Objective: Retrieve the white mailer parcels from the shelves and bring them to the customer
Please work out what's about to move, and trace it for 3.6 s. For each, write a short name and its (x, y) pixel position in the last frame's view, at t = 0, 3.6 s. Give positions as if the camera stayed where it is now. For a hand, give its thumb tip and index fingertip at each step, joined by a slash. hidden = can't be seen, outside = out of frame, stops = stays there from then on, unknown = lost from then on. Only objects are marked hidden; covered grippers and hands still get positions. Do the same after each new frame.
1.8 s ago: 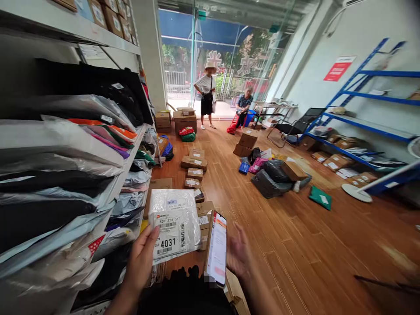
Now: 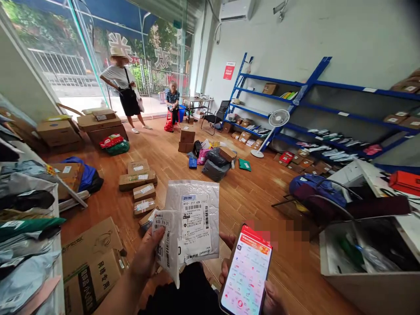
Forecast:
white mailer parcels: (187, 226) (173, 89)
smartphone with lit screen: (247, 272) (181, 97)
right hand: (263, 282)/(228, 236) (182, 95)/(181, 99)

